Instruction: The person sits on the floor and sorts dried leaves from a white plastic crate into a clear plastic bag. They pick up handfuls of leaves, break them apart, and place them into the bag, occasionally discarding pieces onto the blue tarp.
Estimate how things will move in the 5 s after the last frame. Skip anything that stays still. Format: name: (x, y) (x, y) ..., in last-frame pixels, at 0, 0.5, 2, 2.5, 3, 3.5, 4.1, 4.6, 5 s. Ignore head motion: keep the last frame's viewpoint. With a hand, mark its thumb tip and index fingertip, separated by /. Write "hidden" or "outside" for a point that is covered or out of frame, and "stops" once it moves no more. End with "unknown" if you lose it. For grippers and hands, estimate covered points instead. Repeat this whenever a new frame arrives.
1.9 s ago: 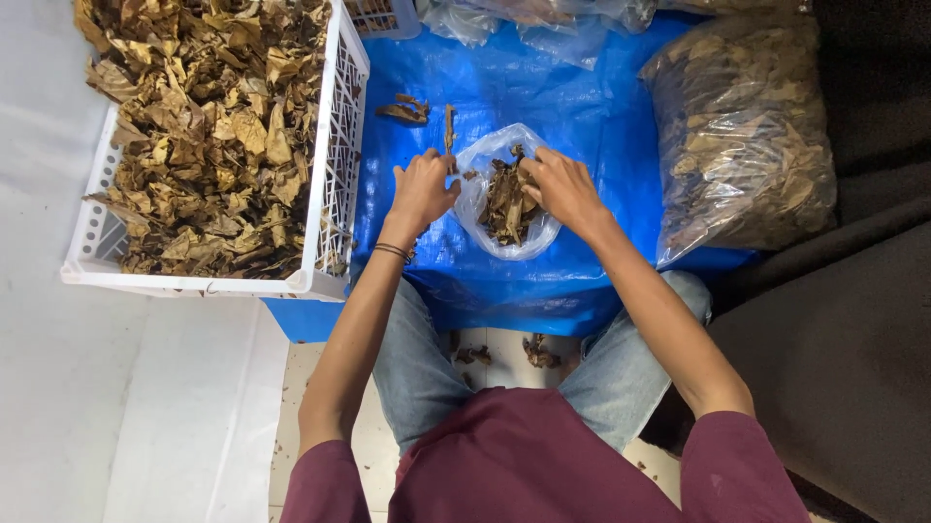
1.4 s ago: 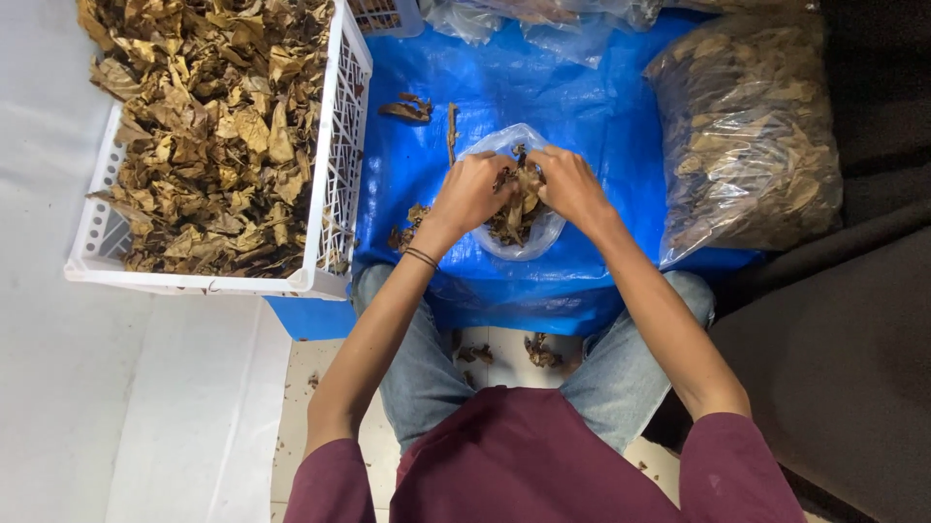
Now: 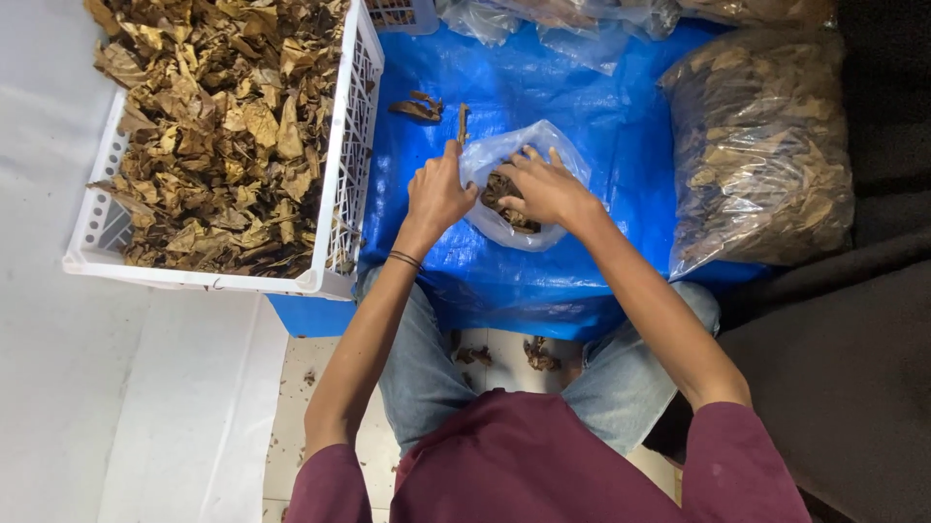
handful of dried leaves: hidden hidden hidden hidden (231, 252) (232, 253) (193, 227) (223, 161) (418, 119)
left hand: (470, 185)/(457, 153) (492, 151)/(497, 151) (314, 131)/(309, 116) (241, 255)/(219, 222) (229, 274)/(228, 259) (216, 276)/(221, 255) (185, 251)/(185, 226) (208, 188)/(199, 167) (408, 148)/(410, 127)
right hand: (501, 203)/(500, 171) (492, 229)/(489, 199) (408, 156)/(400, 141) (255, 233)/(234, 225) (267, 240)/(262, 246) (290, 271)/(272, 252) (244, 240)/(229, 233) (275, 170)/(260, 164) (447, 135)/(437, 123)

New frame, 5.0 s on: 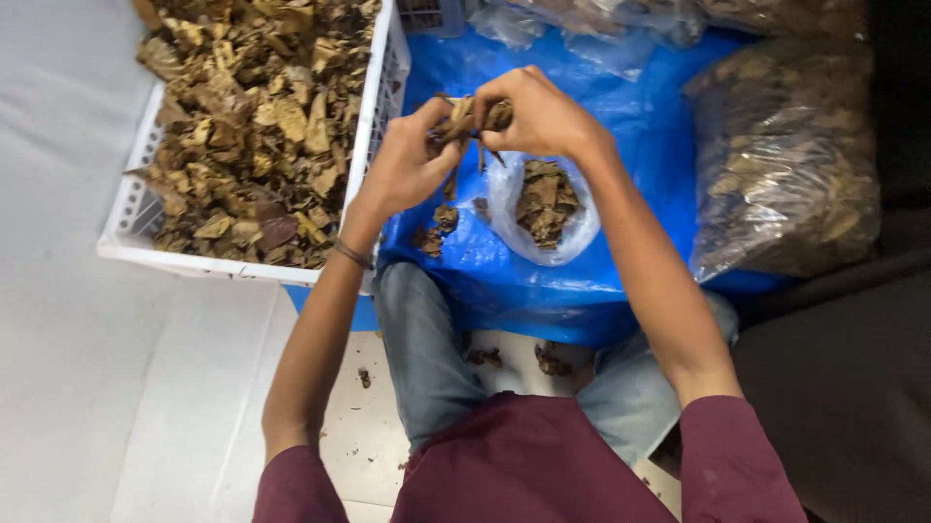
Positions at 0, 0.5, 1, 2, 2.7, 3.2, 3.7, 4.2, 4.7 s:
small clear plastic bag: (544, 205) (544, 205) (544, 205) (544, 205) (557, 208) (553, 194) (556, 187) (557, 197) (558, 205)
handful of dried leaves: (467, 119) (584, 144) (573, 169) (568, 179) hidden hidden hidden hidden hidden
left hand: (456, 146)/(460, 126) (567, 151)/(582, 137) (551, 185)/(561, 155) (538, 191)/(549, 183) (509, 174)/(531, 135) (535, 213)/(495, 154) (546, 234)/(512, 177) (508, 203)/(481, 145) (519, 234)/(495, 170)
right hand: (492, 136)/(484, 124) (609, 159)/(605, 146) (589, 175)/(582, 161) (584, 183)/(577, 168) (539, 228)/(529, 203) (535, 217)/(525, 185) (527, 198)/(519, 181) (527, 217)/(532, 187) (529, 253)/(521, 223)

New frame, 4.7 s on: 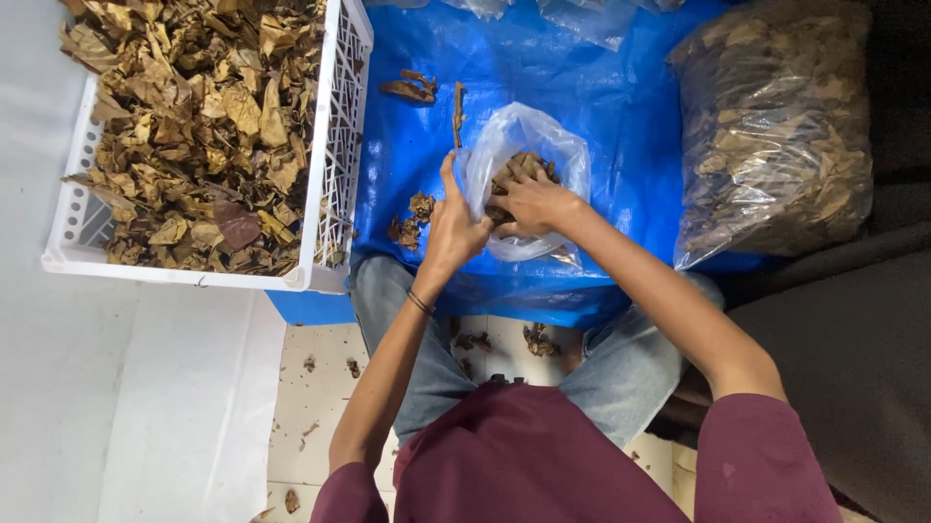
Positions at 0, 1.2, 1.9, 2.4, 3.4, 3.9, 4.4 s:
handful of dried leaves: hidden hidden hidden hidden (239, 156) (223, 111) (352, 46)
left hand: (482, 217)/(451, 149) (485, 194)/(473, 159) (404, 147)/(383, 130) (276, 194)/(230, 154) (227, 193)/(227, 175) (207, 138)/(199, 107) (334, 77)/(326, 38)
right hand: (497, 235)/(488, 203) (499, 188)/(507, 172) (470, 153)/(456, 142) (284, 158)/(248, 146) (267, 148)/(246, 147) (254, 96)/(227, 90) (382, 40)/(366, 24)

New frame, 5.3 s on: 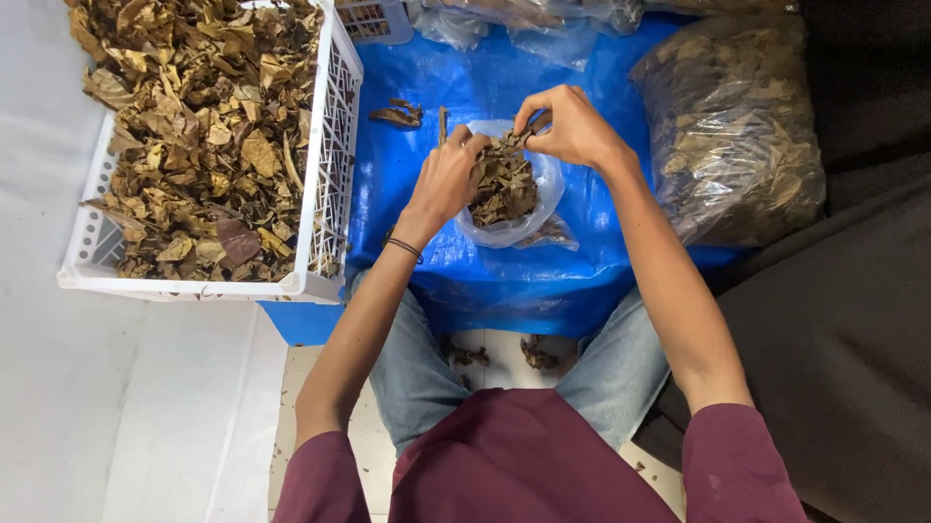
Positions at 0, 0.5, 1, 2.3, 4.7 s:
left hand: (468, 167)/(482, 140) (472, 173)/(483, 158) (485, 175)/(478, 171) (433, 199)/(435, 188) (216, 295)/(228, 276)
right hand: (529, 145)/(517, 131) (531, 148)/(518, 136) (518, 163)/(524, 152) (463, 170)/(453, 162) (254, 241)/(242, 245)

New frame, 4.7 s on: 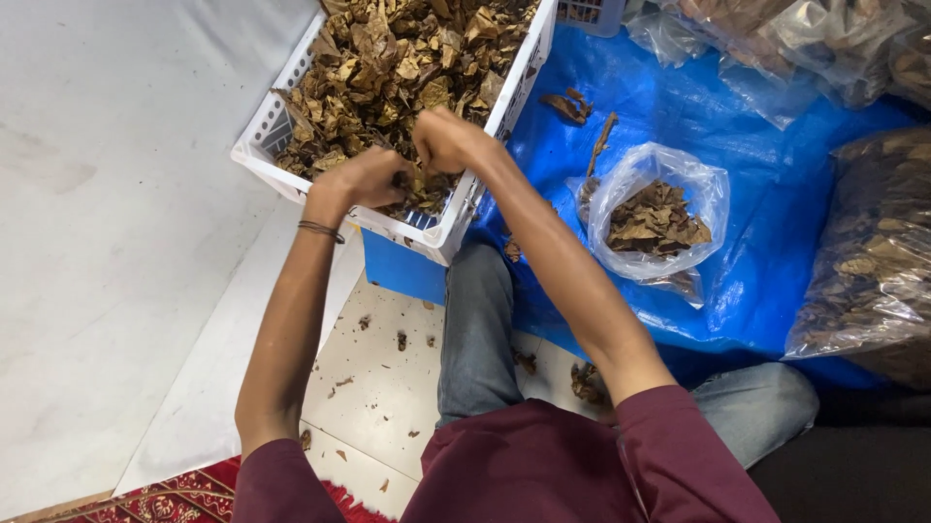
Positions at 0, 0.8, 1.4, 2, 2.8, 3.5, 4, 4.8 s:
small clear plastic bag: (658, 214) (658, 214) (658, 214) (658, 214) (661, 233) (676, 230) (681, 228) (671, 237)
handful of dried leaves: (416, 174) (673, 181) (722, 211) (716, 226) hidden hidden hidden hidden
left hand: (396, 203)/(409, 191) (620, 182)/(630, 175) (694, 214)/(711, 201) (680, 225)/(709, 200) (633, 242)/(651, 176) (651, 240)/(661, 178) (714, 272)/(736, 227) (724, 283)/(701, 282)
right hand: (436, 169)/(428, 168) (697, 186)/(701, 176) (744, 211)/(742, 204) (754, 229)/(745, 198) (650, 261)/(652, 226) (651, 250)/(650, 216) (788, 209)/(805, 202) (782, 241)/(772, 248)

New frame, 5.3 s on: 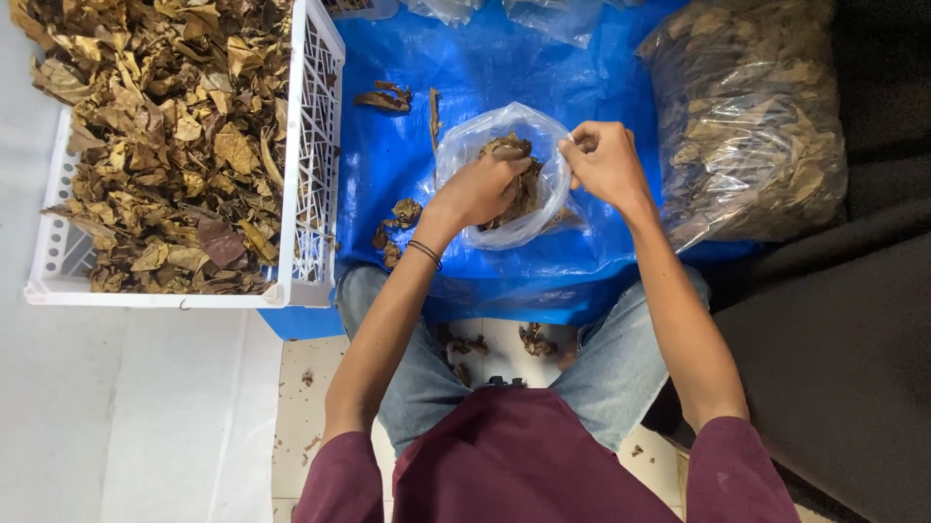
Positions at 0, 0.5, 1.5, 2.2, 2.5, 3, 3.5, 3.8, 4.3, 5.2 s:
left hand: (512, 188)/(533, 162) (527, 212)/(539, 179) (510, 216)/(519, 186) (519, 211)/(521, 204) (513, 224)/(529, 183) (339, 212)/(358, 178) (210, 268)/(204, 243) (196, 278)/(193, 247) (202, 283)/(202, 264) (208, 289)/(202, 246)
right hand: (563, 148)/(561, 157) (560, 153)/(557, 160) (564, 156)/(563, 162) (564, 158)/(564, 162) (555, 156)/(562, 149) (399, 149)/(392, 122) (225, 253)/(208, 244) (246, 242)/(238, 241) (255, 244)/(238, 237) (265, 244)/(263, 251)

